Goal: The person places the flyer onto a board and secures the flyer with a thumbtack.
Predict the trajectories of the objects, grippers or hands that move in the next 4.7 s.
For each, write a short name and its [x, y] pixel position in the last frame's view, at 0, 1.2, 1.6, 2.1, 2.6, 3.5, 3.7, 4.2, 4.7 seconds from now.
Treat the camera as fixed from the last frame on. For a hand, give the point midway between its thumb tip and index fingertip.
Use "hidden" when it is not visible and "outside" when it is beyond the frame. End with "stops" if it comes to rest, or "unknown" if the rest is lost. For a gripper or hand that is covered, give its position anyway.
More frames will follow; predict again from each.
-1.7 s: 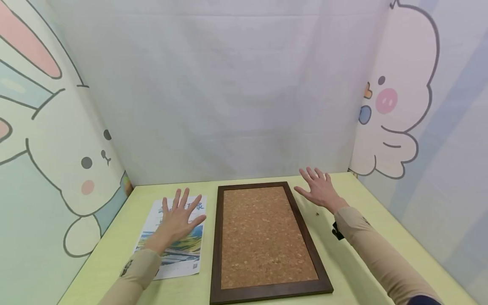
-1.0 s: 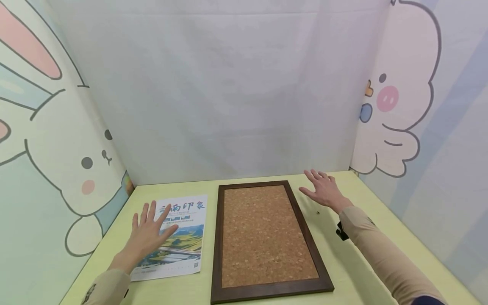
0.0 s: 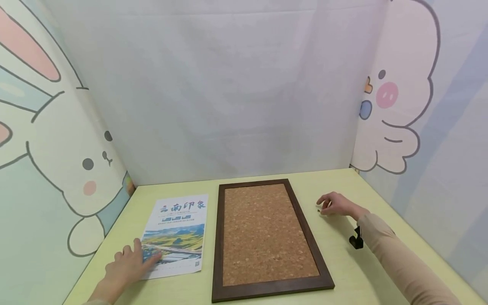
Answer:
landscape travel flyer: [175, 233] [178, 234] [178, 233] [176, 221] [179, 213] [199, 203] [208, 201] [224, 203] [237, 207]
left hand: [145, 252] [142, 264] [139, 258] [139, 246] [143, 236] [166, 226] [174, 226] [192, 227] [206, 232]

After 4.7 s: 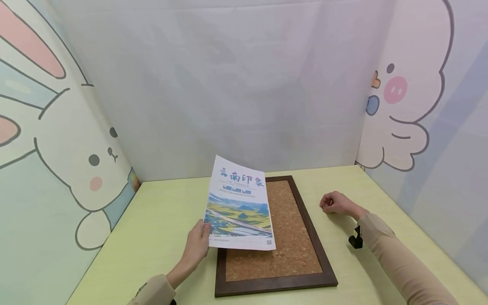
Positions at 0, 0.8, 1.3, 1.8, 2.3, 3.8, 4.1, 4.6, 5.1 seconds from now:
landscape travel flyer: [239, 204] [262, 212] [266, 219] [267, 222] stops
left hand: [209, 228] [234, 232] [240, 240] [242, 242] [243, 247] unknown
right hand: [325, 211] [325, 211] [325, 210] [325, 211] [326, 211] [284, 184] [275, 184] [267, 186] [263, 187]

